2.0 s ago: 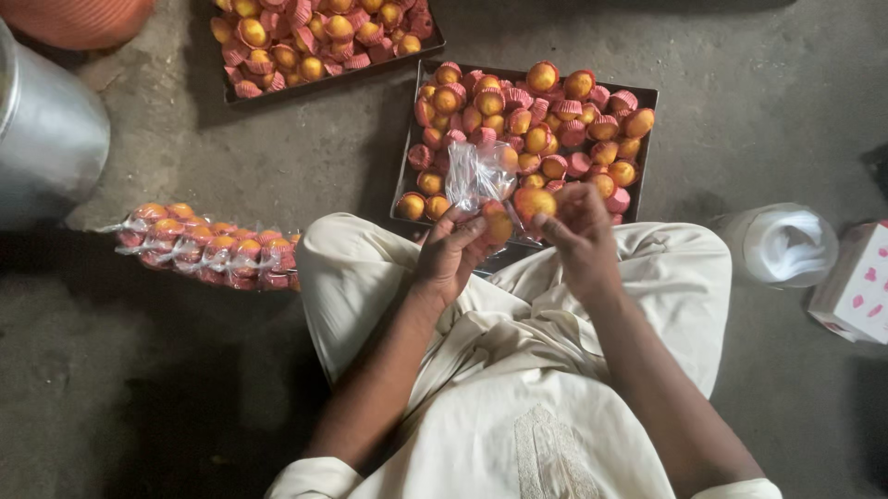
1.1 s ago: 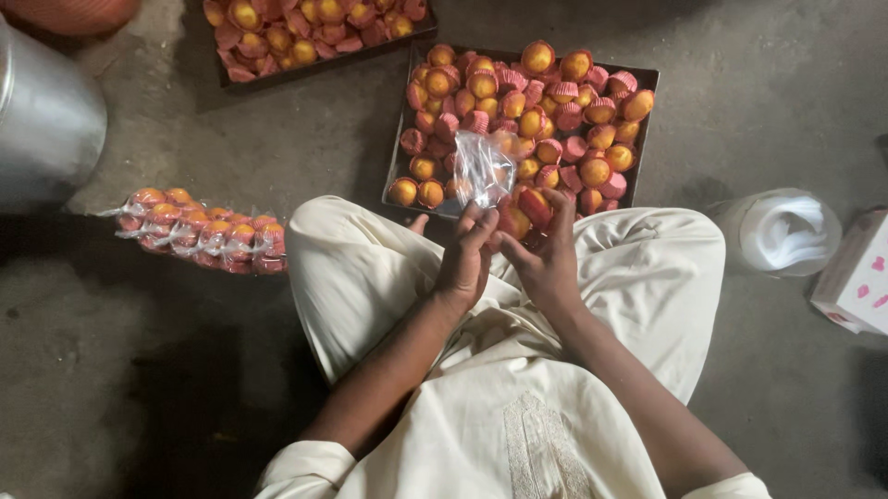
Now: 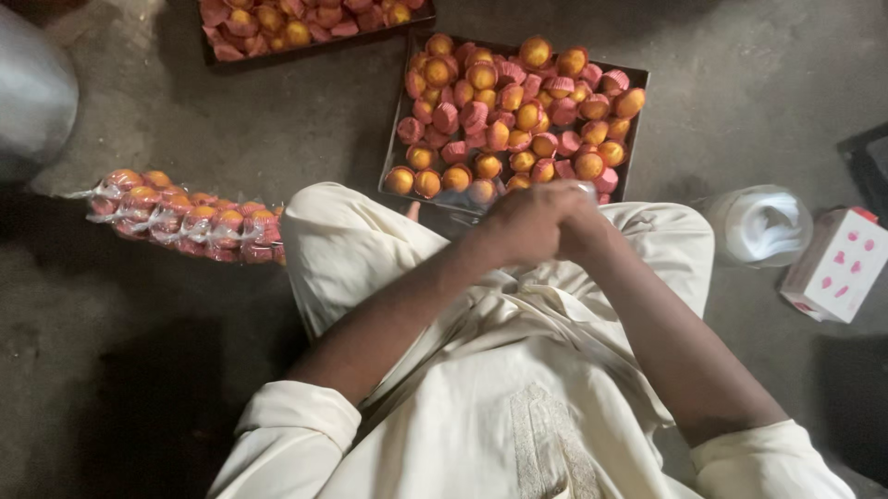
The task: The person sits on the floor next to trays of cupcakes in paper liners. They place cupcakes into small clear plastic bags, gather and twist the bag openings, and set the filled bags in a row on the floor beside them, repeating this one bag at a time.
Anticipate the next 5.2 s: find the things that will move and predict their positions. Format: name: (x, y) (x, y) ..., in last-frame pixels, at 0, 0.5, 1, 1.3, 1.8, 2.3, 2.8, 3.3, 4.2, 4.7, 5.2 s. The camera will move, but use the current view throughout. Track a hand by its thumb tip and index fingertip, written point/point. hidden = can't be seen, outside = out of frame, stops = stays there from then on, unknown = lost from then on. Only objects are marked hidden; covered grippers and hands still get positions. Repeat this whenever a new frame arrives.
clear plastic bag: (577, 194) (511, 182) (442, 82) (445, 88) (412, 71) (409, 74) (473, 138) (531, 178) (616, 271) (647, 272) (511, 292)
bunch of cupcakes in pink liners: hidden hidden (442, 88) (439, 90) (405, 74) (398, 80) (477, 141) (523, 194) (597, 278) hidden hidden
bunch of cupcakes in pink liners: hidden hidden (592, 113) (555, 75) (544, 70) (475, 98) (523, 144) (531, 179) (639, 259) hidden hidden
left hand: (543, 215)/(571, 199) (502, 191)/(528, 173) (415, 101)/(431, 67) (413, 102)/(425, 65) (377, 97)/(386, 54) (382, 101)/(387, 61) (465, 148)/(490, 116) (585, 212)/(608, 197) (709, 335)/(723, 331) (635, 282)/(653, 261) (499, 319)/(496, 329)
right hand: (539, 231)/(528, 220) (523, 232)/(515, 227) (584, 123)/(604, 103) (549, 92)/(569, 53) (530, 78)/(542, 56) (469, 129)/(464, 93) (516, 172)/(531, 133) (557, 230)/(544, 218) (639, 362)/(658, 326) (676, 304)/(685, 291) (550, 314)/(541, 303)

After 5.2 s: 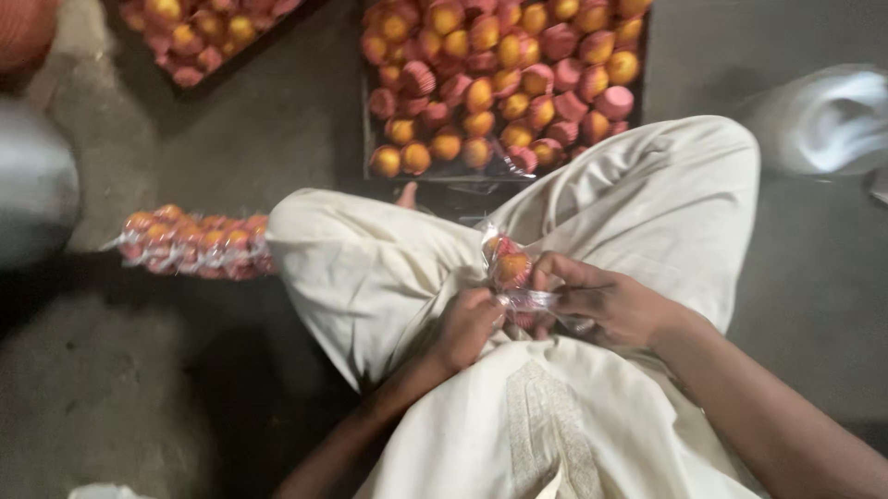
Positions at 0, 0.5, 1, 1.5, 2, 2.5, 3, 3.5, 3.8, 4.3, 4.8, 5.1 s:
clear plastic bag: (511, 274) (636, 193) (653, 212) (636, 225) (290, 191) (274, 248) (266, 249) (267, 265) (267, 265) hidden hidden hidden
clear plastic bag: (472, 177) (472, 177) (472, 177) (472, 177) (472, 177) (472, 177) (472, 177) (486, 180) (496, 181) (497, 153) (493, 161) (505, 151)
left hand: (505, 303)/(506, 311) (604, 251)/(608, 229) (658, 277)/(702, 213) (670, 279)/(702, 257) (261, 214)/(276, 202) (272, 235)/(261, 243) (272, 244)/(245, 241) (451, 179)/(446, 136) (479, 170)/(473, 170) (438, 142)/(437, 166) (481, 178)/(471, 174) (449, 156)/(443, 154)
right hand: (546, 304)/(535, 293) (611, 256)/(619, 208) (701, 256)/(697, 241) (706, 306)/(684, 260) (551, 242)/(540, 215) (536, 229)/(534, 207) (506, 222)/(502, 194) (489, 187)/(483, 180) (540, 193)/(535, 173) (574, 151)/(579, 122) (497, 223)/(502, 212) (543, 199)/(544, 189)

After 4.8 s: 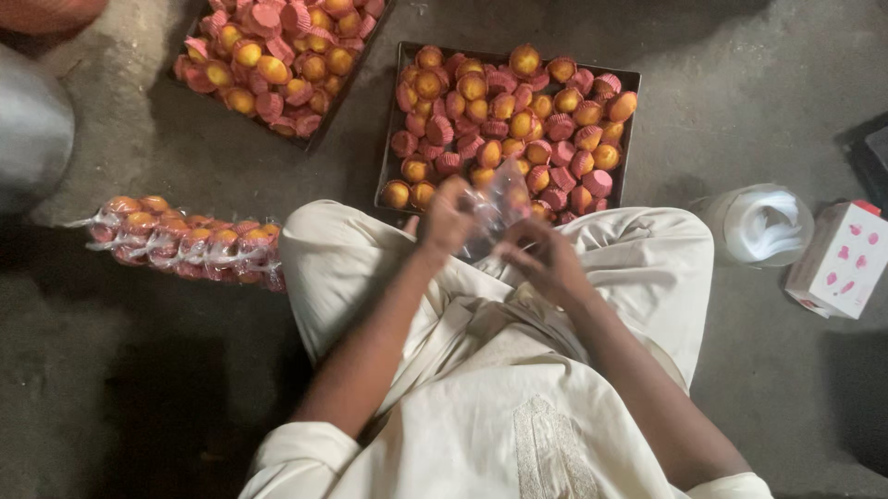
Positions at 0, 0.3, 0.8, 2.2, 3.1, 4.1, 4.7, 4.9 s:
clear plastic bag: (497, 208) (507, 203) (508, 238) (496, 69) (505, 176) (528, 248) (566, 212) (521, 226)
bunch of cupcakes in pink liners: hidden hidden hidden (515, 121) (547, 232) (535, 213) (469, 154) (447, 135)
left hand: (492, 216)/(484, 211) (465, 193)/(461, 190) (525, 241)/(534, 234) (495, 131)/(503, 114) (514, 226)/(531, 214) (537, 235)/(568, 212) (541, 233)/(573, 220) (505, 219)/(531, 202)
right hand: (502, 256)/(507, 248) (540, 245)/(543, 235) (512, 269)/(503, 237) (523, 137)/(542, 106) (538, 257)/(565, 221) (535, 246)/(525, 221) (523, 250)/(505, 237) (515, 258)/(497, 241)

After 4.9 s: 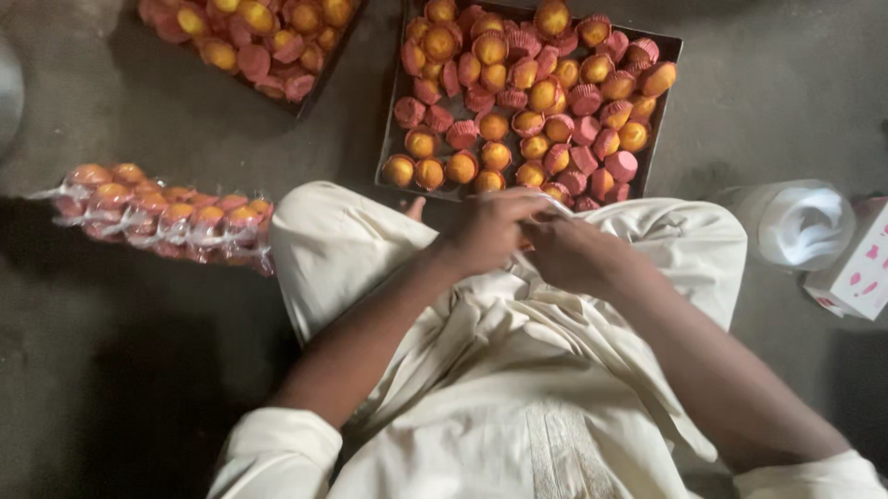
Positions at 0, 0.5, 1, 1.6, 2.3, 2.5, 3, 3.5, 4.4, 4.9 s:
clear plastic bag: (538, 216) (411, 53) (375, 51) (365, 46) (459, 121) (513, 156) (600, 231) (660, 281) (554, 304) (647, 249)
bunch of cupcakes in pink liners: (466, 115) (407, 56) (374, 58) (361, 55) (456, 121) (490, 156) (578, 245) (634, 285) hidden hidden
bunch of cupcakes in pink liners: hidden (544, 97) (464, 119) (452, 89) (561, 77) (525, 156) (607, 206) (682, 272) hidden hidden
left hand: (526, 215)/(557, 199) (377, 82)/(387, 25) (348, 86)/(345, 32) (340, 78)/(330, 27) (436, 131)/(459, 94) (509, 165)/(535, 124) (730, 302)/(751, 296) (756, 365)/(760, 359) (537, 317)/(525, 339) (602, 297)/(607, 276)
right hand: (531, 255)/(512, 234) (548, 107)/(554, 85) (452, 140)/(462, 114) (436, 108)/(455, 68) (536, 121)/(588, 56) (525, 194)/(517, 148) (644, 244)/(631, 222) (670, 380)/(688, 332) (594, 320)/(573, 302) (613, 304)/(631, 258)

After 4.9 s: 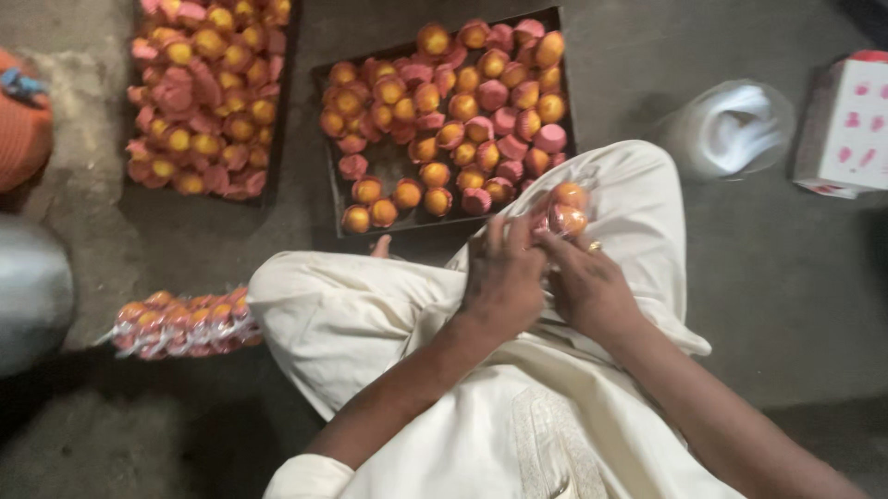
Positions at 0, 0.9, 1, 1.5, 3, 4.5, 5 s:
clear plastic bag: (561, 216) (592, 236) (551, 237) (180, 325) hidden (249, 332) hidden
clear plastic bag: hidden hidden hidden hidden (813, 127) (446, 232) (447, 261)
flat clear plastic bags: hidden hidden hidden hidden (817, 134) (493, 243) hidden
left hand: (539, 274)/(538, 253) (600, 290)/(624, 244) (593, 281)/(623, 256) (166, 336)/(174, 331) (439, 237)/(439, 221) (409, 219)/(414, 221) (437, 245)/(432, 218)
right hand: (551, 277)/(542, 231) (624, 302)/(605, 261) (616, 303)/(596, 282) (540, 243)/(534, 223) (780, 118)/(785, 142) (463, 201)/(452, 176) (460, 241)/(455, 230)

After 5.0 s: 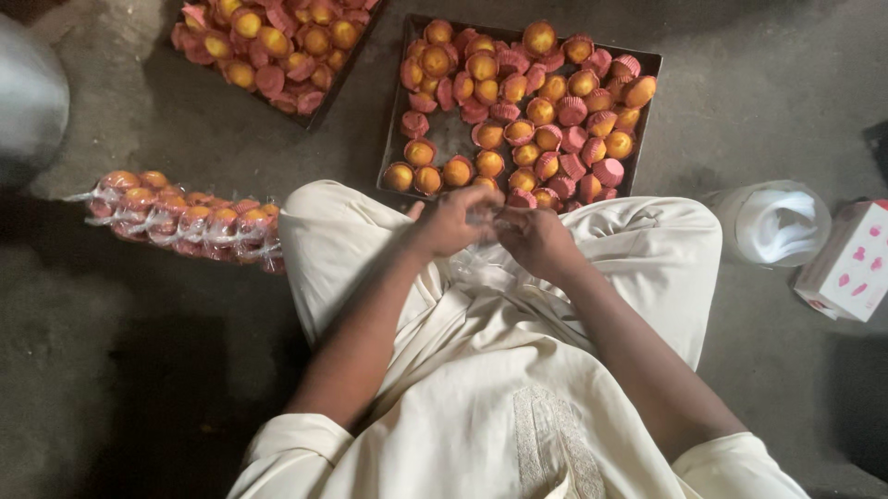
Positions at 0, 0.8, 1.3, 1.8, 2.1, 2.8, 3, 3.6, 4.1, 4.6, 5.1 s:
clear plastic bag: (488, 247) (491, 188) (532, 232) (495, 184) (395, 89) (382, 99) (451, 94) (474, 197) (557, 199) (474, 132) (403, 75)
bunch of cupcakes in pink liners: hidden hidden hidden hidden (485, 167) (497, 134) (517, 138) (554, 204) (546, 225) (471, 137) (401, 78)
left hand: (489, 228)/(493, 201) (498, 211)/(485, 210) (522, 256)/(526, 239) (481, 162)/(475, 139) (437, 148)/(410, 111) (451, 124)/(443, 116) (489, 149)/(496, 142) (457, 193)/(461, 183) (547, 189)/(584, 177) (445, 126)/(464, 106) (375, 90)/(387, 48)
right hand: (506, 233)/(504, 221) (509, 239)/(514, 232) (561, 227)/(564, 209) (525, 228)/(520, 196) (478, 167)/(486, 143) (485, 148)/(504, 129) (523, 142)/(540, 124) (536, 231)/(578, 187) (513, 195)/(505, 174) (530, 152)/(524, 151) (490, 185)/(493, 168)

